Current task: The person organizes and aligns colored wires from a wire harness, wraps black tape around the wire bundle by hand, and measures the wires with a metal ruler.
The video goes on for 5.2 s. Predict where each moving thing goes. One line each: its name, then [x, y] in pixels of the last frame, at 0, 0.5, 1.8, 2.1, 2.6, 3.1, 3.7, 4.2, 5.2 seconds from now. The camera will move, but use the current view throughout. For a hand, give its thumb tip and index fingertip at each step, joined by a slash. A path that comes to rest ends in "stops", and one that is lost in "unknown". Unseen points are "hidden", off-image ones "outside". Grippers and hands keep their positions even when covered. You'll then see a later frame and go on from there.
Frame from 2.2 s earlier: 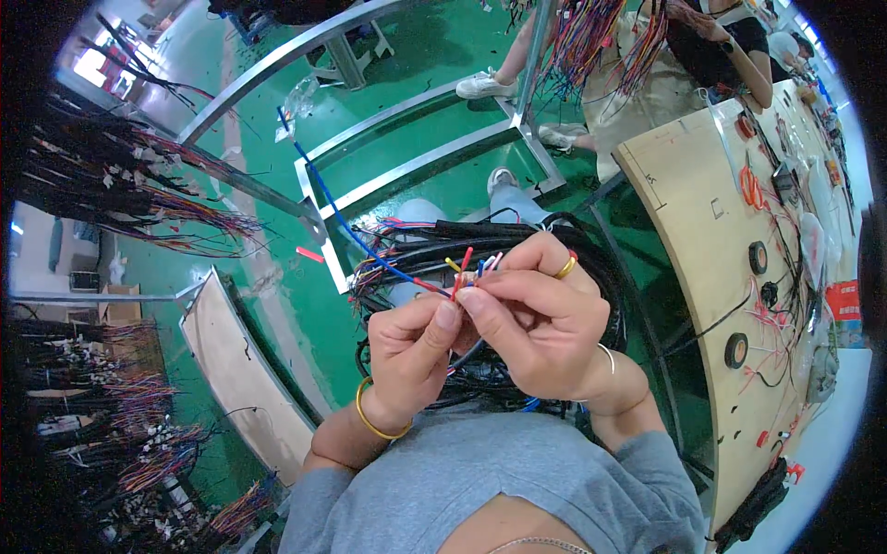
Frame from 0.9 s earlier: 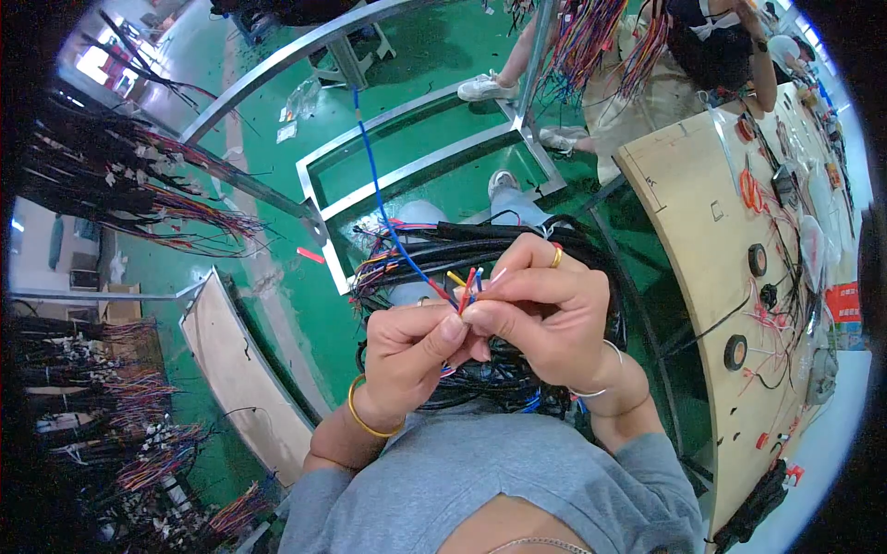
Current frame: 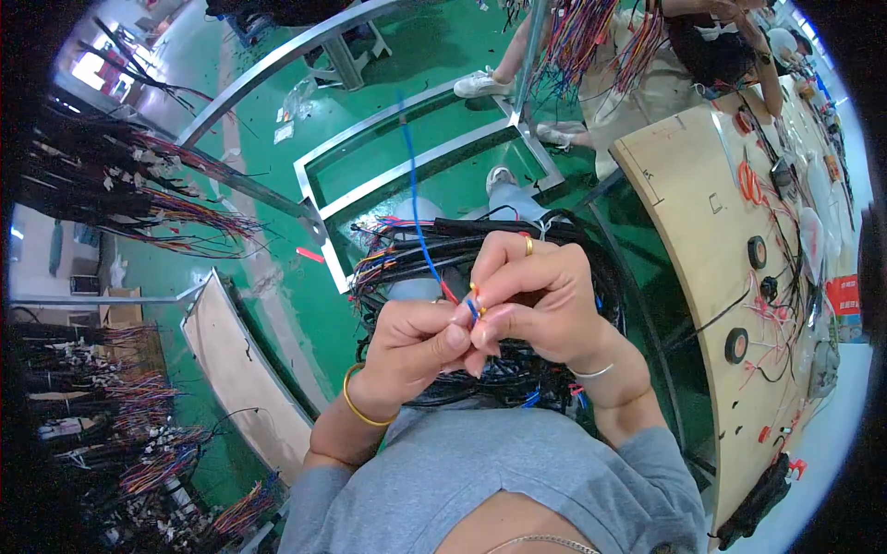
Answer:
black wire harness with colored wire ends: [478, 305] [493, 367] [633, 381] [650, 392] [647, 431] [646, 434] [648, 433] [637, 423] [461, 359]
left hand: [461, 329]/[490, 337] [478, 119]/[503, 107] unknown
right hand: [475, 330]/[467, 305] [460, 35]/[443, 48] unknown

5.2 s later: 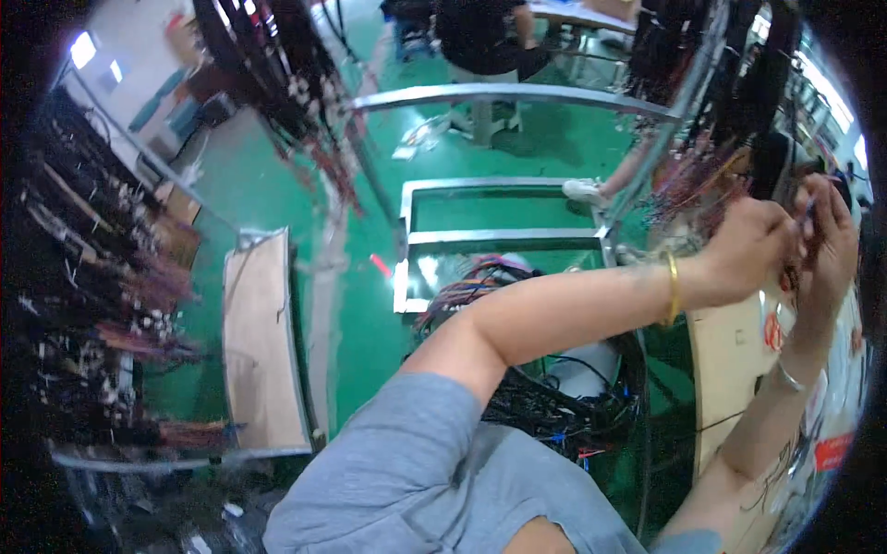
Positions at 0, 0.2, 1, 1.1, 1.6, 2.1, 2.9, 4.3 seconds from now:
black wire harness with colored wire ends: [534, 367] [528, 378] [586, 372] [596, 372] [660, 370] [670, 373] [676, 371] [673, 391]
left hand: [789, 225]/[790, 247] [793, 234]/[790, 262] [783, 225]/[779, 247] [774, 229]/[772, 250] [760, 229]/[756, 251] [764, 225]/[762, 245] [768, 215]/[768, 241] [817, 151]/[817, 162]
right hand: [821, 183]/[807, 176] [821, 192]/[810, 182] [811, 176]/[796, 176] [800, 177]/[784, 178] [779, 179]/[767, 182] [784, 181]/[779, 174] [798, 180]/[789, 175] [845, 162]/[822, 156]

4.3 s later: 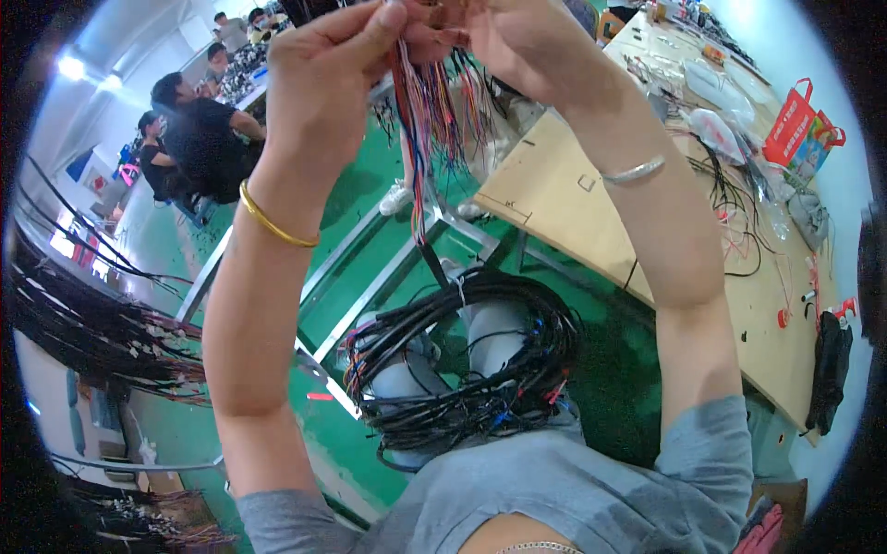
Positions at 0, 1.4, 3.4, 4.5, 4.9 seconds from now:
black wire harness with colored wire ends: [464, 363] [438, 371] [411, 362] [436, 353] [445, 346]
left hand: [390, 11]/[417, 11] [273, 94]/[289, 83] [273, 370]/[275, 356] [424, 390]/[420, 415] [425, 390]/[426, 412]
right hand: outside/[393, 9] [407, 231]/[414, 269] [440, 370]/[458, 365] [435, 402]/[444, 389] [450, 396]/[433, 363]

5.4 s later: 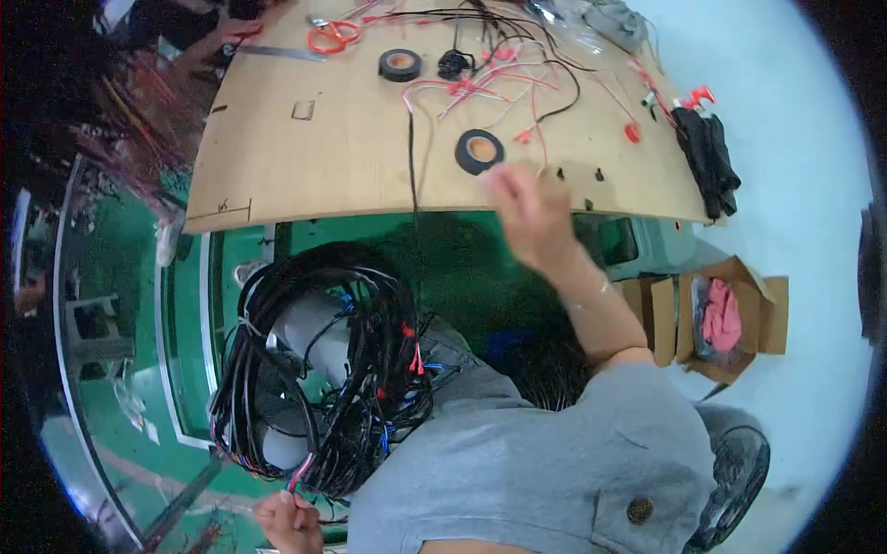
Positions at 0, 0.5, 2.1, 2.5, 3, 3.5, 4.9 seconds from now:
black wire harness with colored wire ends: [322, 371] [309, 396] [256, 438] [259, 448] [261, 440] [253, 457] [256, 440]
black tape roll: [480, 151] [384, 322] [290, 516] [281, 523] [284, 519] [290, 475] [246, 494]
left hand: [278, 494]/[288, 504] [220, 464]/[239, 474] [237, 473]/[267, 464] [233, 466]/[265, 460] [239, 466]/[268, 455] [255, 490]/[283, 484] [286, 476]/[315, 476]
right hand: [480, 183]/[492, 178] [410, 339]/[400, 309] [348, 519]/[266, 498] [323, 488]/[284, 501] [307, 491]/[298, 479] [322, 470]/[300, 447] [307, 479]/[281, 467]

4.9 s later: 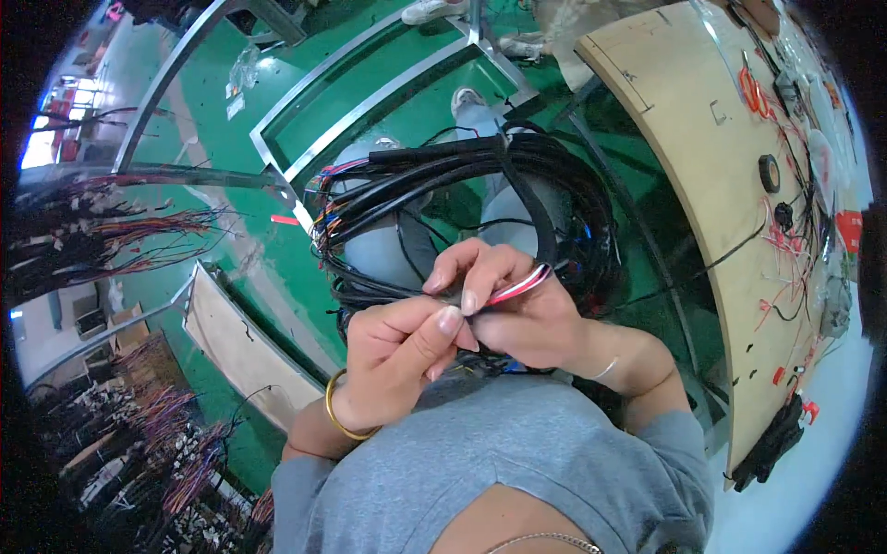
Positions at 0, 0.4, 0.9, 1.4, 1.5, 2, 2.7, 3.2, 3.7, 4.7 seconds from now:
black wire harness with colored wire ends: [467, 249] [469, 248] [469, 250] [467, 251] [466, 252] [510, 240] [445, 322] [403, 303] [359, 332] [350, 362]
black tape roll: [468, 316] [485, 343] [461, 303] [481, 320] [492, 355] [643, 338] [759, 310] stops
left hand: [443, 310]/[467, 340] [452, 332]/[450, 328] [468, 356]/[466, 339] [466, 359]/[468, 359] [465, 356]/[464, 352] [430, 315]/[438, 323] [338, 358]/[346, 329] [213, 199]/[273, 158] [88, 225]/[127, 159] [47, 246]/[82, 155]
right hand: [484, 344]/[469, 305] [487, 367]/[460, 314] [498, 347]/[504, 367] [486, 384]/[449, 319] [493, 394]/[458, 330] [750, 353]/[742, 309] [425, 280]/[421, 256] [403, 289]/[403, 283] [398, 299]/[395, 291] [401, 297]/[397, 290]

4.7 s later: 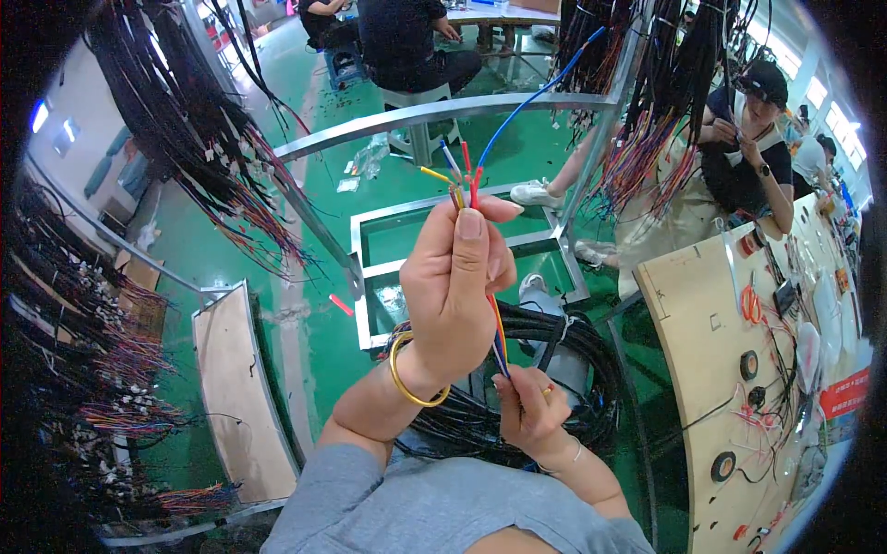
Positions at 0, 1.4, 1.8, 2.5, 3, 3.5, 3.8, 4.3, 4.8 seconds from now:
black wire harness with colored wire ends: [506, 377] [510, 380] [514, 379] [545, 376] [551, 371] [564, 375] [571, 378] [580, 392] [574, 400]
left hand: [467, 214]/[510, 211] [476, 197]/[512, 183] [494, 175]/[537, 179] [315, 96]/[350, 88] [333, 217]/[363, 205] [516, 356]/[527, 344] [521, 369]/[518, 366] [493, 386]/[485, 406] [474, 350]/[480, 377]
right hand: [502, 377]/[506, 370] [506, 376]/[510, 367] [505, 374]/[508, 363] [494, 343]/[505, 302] [531, 365]/[531, 351] [538, 382]/[543, 369] [546, 390]/[554, 371] [558, 419]/[576, 394] [739, 477]/[734, 477]

